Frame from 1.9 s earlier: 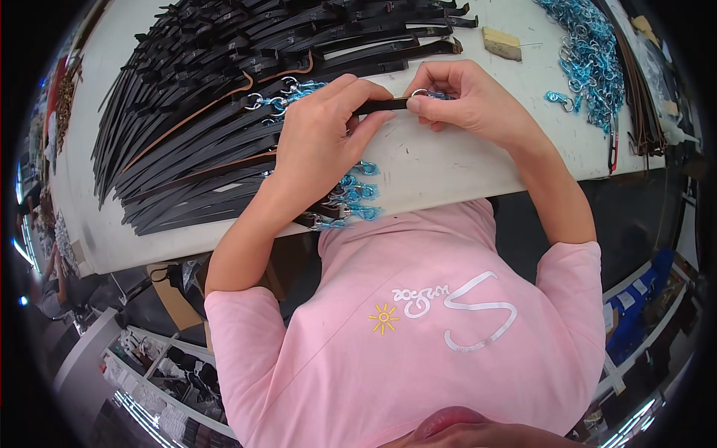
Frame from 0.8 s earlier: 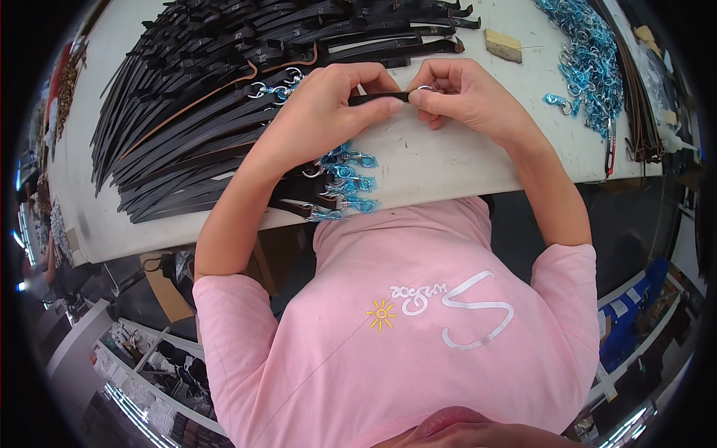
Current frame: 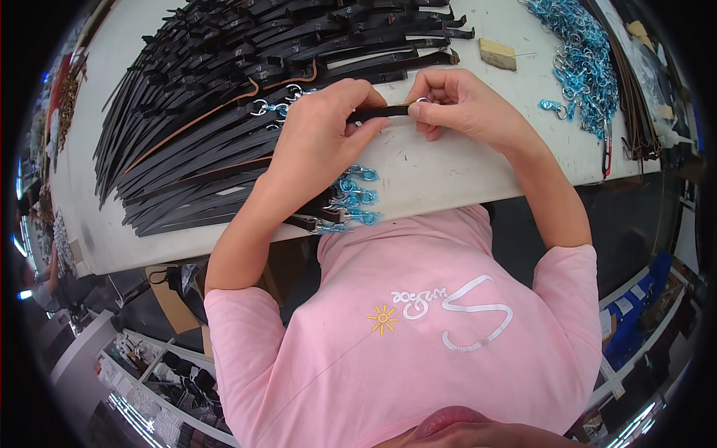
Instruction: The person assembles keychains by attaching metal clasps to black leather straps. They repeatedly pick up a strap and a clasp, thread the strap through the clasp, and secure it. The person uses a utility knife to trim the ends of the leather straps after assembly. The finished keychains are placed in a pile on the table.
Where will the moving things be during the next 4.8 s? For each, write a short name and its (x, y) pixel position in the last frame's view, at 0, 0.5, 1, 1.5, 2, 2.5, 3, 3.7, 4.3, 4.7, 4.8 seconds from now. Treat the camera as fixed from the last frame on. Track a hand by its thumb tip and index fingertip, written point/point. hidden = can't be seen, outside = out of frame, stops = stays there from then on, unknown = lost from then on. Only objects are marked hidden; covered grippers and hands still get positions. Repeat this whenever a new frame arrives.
black leather strap: (372, 112) (368, 117) (369, 113) (373, 119) (376, 123) (356, 118) (360, 112) (375, 126) (375, 111) (397, 114) (400, 120)
metal clasp with blue film: (426, 101) (429, 128) (415, 105) (427, 115) (423, 114) (420, 133) (407, 98) (411, 135) (410, 119) (449, 107) (440, 130)
left hand: (382, 125)/(376, 107) (383, 128)/(375, 112) (378, 124)/(371, 110) (376, 127)/(373, 112) (376, 133)/(374, 118) (364, 128)/(359, 114) (371, 122)/(366, 104) (350, 128)/(359, 115) (371, 120)/(372, 102) (393, 127)/(399, 107) (396, 132)/(403, 109)
right hand: (408, 112)/(412, 115) (399, 114)/(405, 121) (398, 112)/(389, 117) (399, 124)/(395, 111) (390, 123)/(400, 130) (386, 110)/(388, 126) (398, 110)/(390, 107) (403, 121)/(398, 114) (402, 115)/(398, 103) (427, 119)/(419, 103) (435, 122)/(428, 114)

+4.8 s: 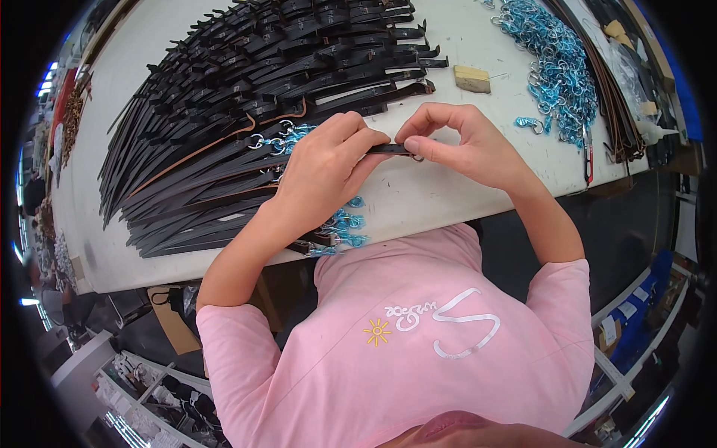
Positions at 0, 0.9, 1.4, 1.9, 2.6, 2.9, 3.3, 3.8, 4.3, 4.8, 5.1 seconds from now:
black leather strap: (381, 149) (370, 148) (368, 132) (374, 117) (403, 104) stops
metal clasp with blue film: (418, 156) (406, 139) (402, 136) (410, 122) (426, 104) (431, 89) (424, 86) (422, 107) (421, 96) (422, 105) (424, 91)
red-handled thread snips: (588, 162) (588, 162) (588, 162) (588, 162) (528, 117) (442, 117) (433, 114) (459, 94) (426, 118) (451, 116) (432, 117)
left hand: (378, 160)/(383, 139) (377, 162)/(375, 142) (376, 147)/(373, 129) (374, 128)/(377, 119) (395, 114)/(408, 109) stops
right hand: (412, 149)/(406, 141) (424, 136)/(422, 130) (475, 92)/(471, 86) (562, 103)/(566, 99) (523, 126)/(524, 108) (432, 128)/(444, 115) (427, 126)/(441, 118) (450, 110)/(452, 112) (426, 127)/(432, 123) (447, 126)/(454, 123) (426, 130)/(439, 123)

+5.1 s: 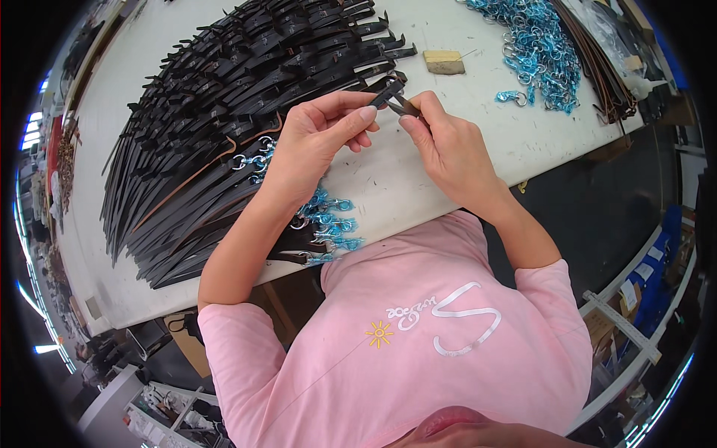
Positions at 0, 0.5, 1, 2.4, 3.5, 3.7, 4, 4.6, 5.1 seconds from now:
red-handled thread snips: (409, 109) (399, 106) (395, 107) hidden (500, 122) stops
black leather strap: hidden hidden hidden hidden hidden hidden (177, 229) (173, 157) (292, 107)
metal clasp with blue film: hidden hidden hidden hidden hidden hidden hidden outside (335, 95)
left hand: (369, 112)/(380, 102) (367, 110)/(376, 99) (366, 112)/(374, 99) (168, 211)/(163, 221) unknown
right hand: (403, 122)/(415, 114) (396, 121)/(409, 109) (398, 118)/(410, 111) (335, 209)/(289, 200) (545, 53)/(539, 33) (542, 43)/(541, 29) (540, 38)/(547, 32) outside (335, 100)/(332, 80)

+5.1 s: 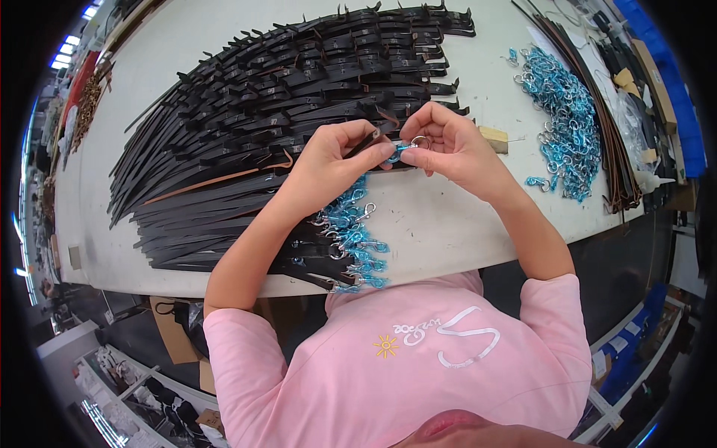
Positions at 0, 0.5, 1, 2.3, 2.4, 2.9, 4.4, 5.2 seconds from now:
black leather strap: (361, 144) (369, 125) (367, 136) (363, 163) (359, 168) (342, 167) (353, 177) (350, 177)
metal clasp with blue film: (404, 148) (412, 140) (405, 145) (400, 157) (399, 158) (386, 158) (387, 176) (405, 164)
left hand: (392, 149)/(389, 152) (382, 137)/(383, 140) (383, 147)/(379, 156) (370, 172)/(378, 145) (376, 176)/(381, 148) (380, 178)/(377, 150) (369, 186)/(372, 168) (371, 184)/(372, 168)
right hand: (405, 154)/(404, 132) (412, 147)/(388, 131) (412, 145)/(406, 137) (403, 161)/(408, 143) (401, 163)/(408, 147) (399, 161)/(416, 145) (392, 176)/(389, 177) (389, 176)/(390, 178)

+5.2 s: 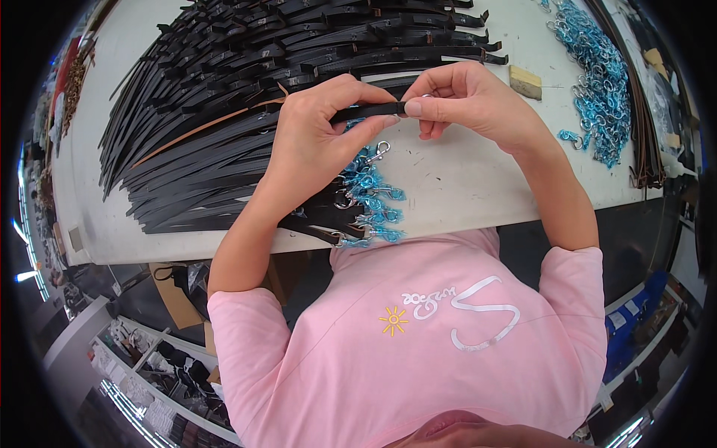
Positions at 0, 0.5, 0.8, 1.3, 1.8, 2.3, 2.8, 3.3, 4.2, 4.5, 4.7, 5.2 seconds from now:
black leather strap: (358, 112) (358, 113) (371, 112) (368, 109) (370, 112) (411, 133) (423, 137) stops
metal clasp with blue film: (426, 97) (426, 97) (431, 102) (424, 94) (428, 100) (462, 127) (472, 135) (477, 138) stops
left hand: (384, 120)/(385, 102) (387, 121)/(385, 101) (392, 119)/(391, 97) (386, 115)/(387, 98) (387, 120)/(387, 100) (422, 144)/(420, 128) (441, 147)/(437, 134) (439, 148)/(436, 132) (441, 150)/(438, 141) (447, 147)/(442, 140) (448, 144)/(439, 146) (445, 143)/(440, 140)
right hand: (406, 111)/(406, 114) (405, 112)/(405, 114) (405, 114)/(411, 116) (419, 103)/(404, 103) (416, 113)/(408, 108) (444, 138)/(443, 136) (463, 144)/(460, 144) (461, 145)/(462, 143) (463, 143)/(469, 144) stops

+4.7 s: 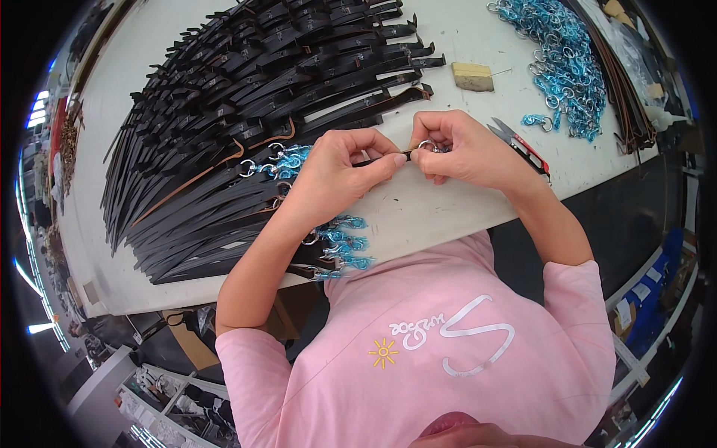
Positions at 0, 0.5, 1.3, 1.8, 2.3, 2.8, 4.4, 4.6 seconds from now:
left hand: (398, 162)/(394, 166) (397, 162)/(395, 159) (390, 163)/(387, 148) (395, 166)/(386, 150) stops

